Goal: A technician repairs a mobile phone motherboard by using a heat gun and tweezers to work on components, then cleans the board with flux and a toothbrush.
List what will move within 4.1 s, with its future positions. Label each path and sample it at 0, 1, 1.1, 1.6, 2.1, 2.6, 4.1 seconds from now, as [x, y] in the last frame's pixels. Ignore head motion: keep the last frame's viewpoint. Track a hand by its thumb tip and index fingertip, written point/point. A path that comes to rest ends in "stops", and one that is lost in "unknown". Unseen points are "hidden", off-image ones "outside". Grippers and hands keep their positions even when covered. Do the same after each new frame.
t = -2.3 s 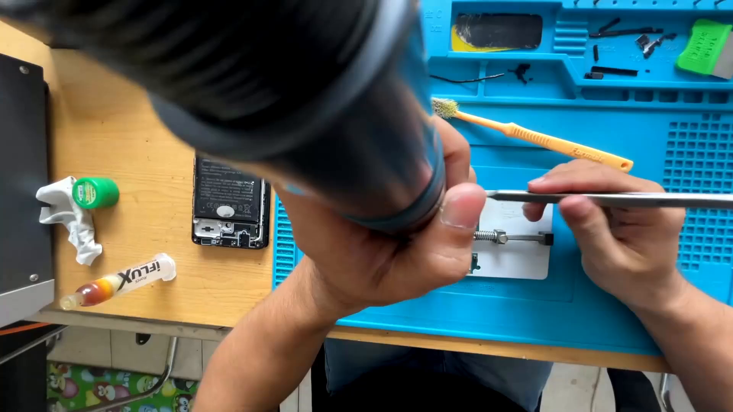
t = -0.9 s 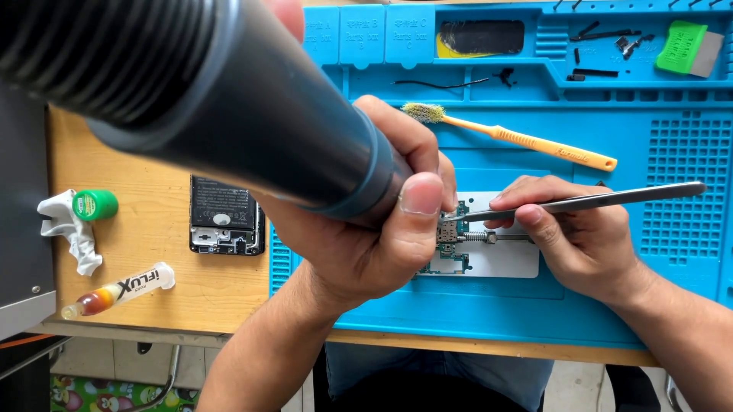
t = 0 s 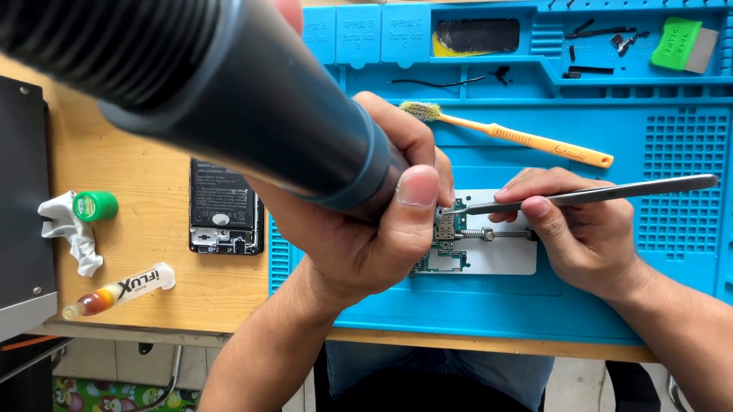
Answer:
black heat gun: [252, 109] [252, 108] [271, 116] [245, 126] [244, 126] [235, 139] [227, 134]
metal tweezers: [582, 197] [580, 198] [581, 197] [584, 196] [587, 196] [600, 195] [595, 202]
left hand: [430, 165]/[273, 50] [429, 175]/[261, 27] [436, 173]/[281, 27] [430, 180]/[286, 61] [428, 178]/[277, 57] [420, 184]/[311, 99] [416, 183]/[292, 108]

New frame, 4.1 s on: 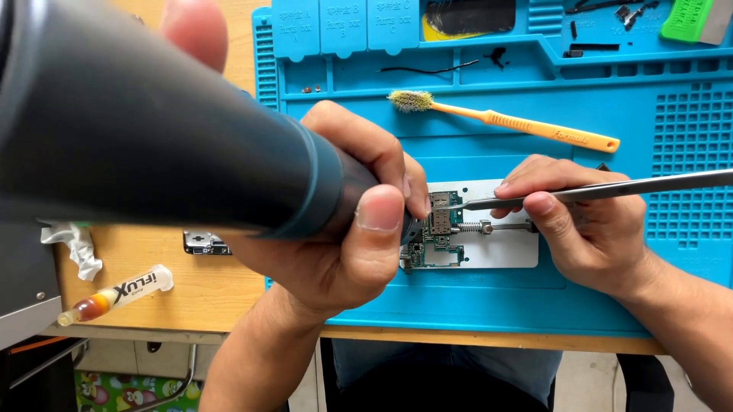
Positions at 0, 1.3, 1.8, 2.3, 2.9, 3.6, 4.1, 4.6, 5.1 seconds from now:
black heat gun: [172, 143] [176, 129] [201, 152] [197, 153] [198, 143] [178, 122] [204, 123] [232, 140] [227, 132]
left hand: [392, 183]/[240, 111] [388, 179]/[232, 111] [420, 198]/[310, 129] [411, 192]/[242, 95] [414, 177]/[284, 105] [387, 158]/[203, 71] [407, 177]/[206, 41] [432, 187]/[244, 45] [417, 171]/[226, 43]

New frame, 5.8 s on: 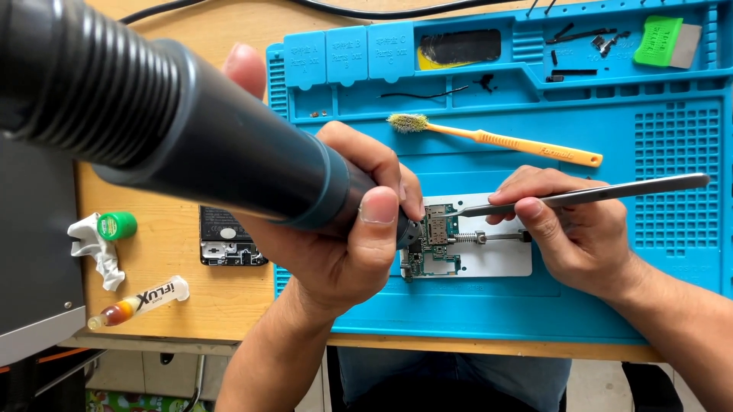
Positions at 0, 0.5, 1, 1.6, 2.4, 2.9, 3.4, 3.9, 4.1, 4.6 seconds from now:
black heat gun: [229, 149] [240, 150] [263, 147] [259, 157] [283, 145] [264, 145] [284, 151] [290, 160] [285, 161] [252, 127]
left hand: [388, 182]/[229, 73] [397, 189]/[244, 78] [413, 187]/[272, 76] [407, 185]/[251, 81] [407, 177]/[267, 64] [386, 177]/[248, 66] [403, 188]/[263, 70] [415, 198]/[284, 82] [411, 188]/[268, 81] [387, 171]/[250, 78]

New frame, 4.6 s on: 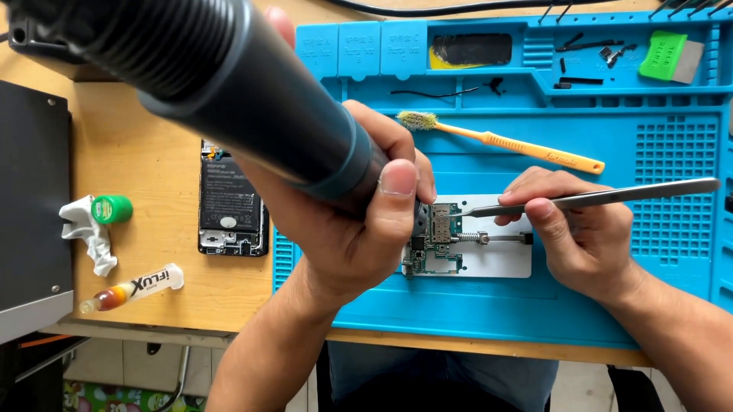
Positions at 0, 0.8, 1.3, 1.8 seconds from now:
black heat gun: [275, 109] [313, 119] [316, 120] [292, 110]
left hand: [408, 161]/[275, 59] [431, 180]/[341, 131] [434, 173]/[354, 120] [418, 165]/[312, 98]

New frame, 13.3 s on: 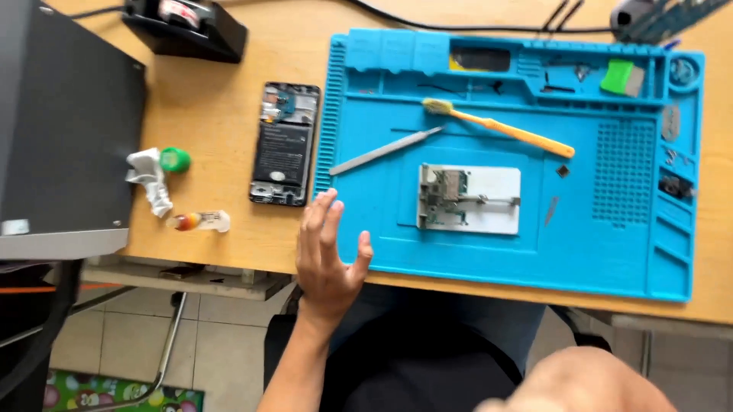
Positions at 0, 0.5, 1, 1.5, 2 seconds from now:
crumpled white cloth: [149, 180] [149, 180] [149, 180] [147, 205] [143, 198]
left hand: [360, 233]/[338, 208] [356, 232]/[343, 205] [128, 228]/[102, 202] [157, 214]/[154, 216] [135, 238]/[120, 211]

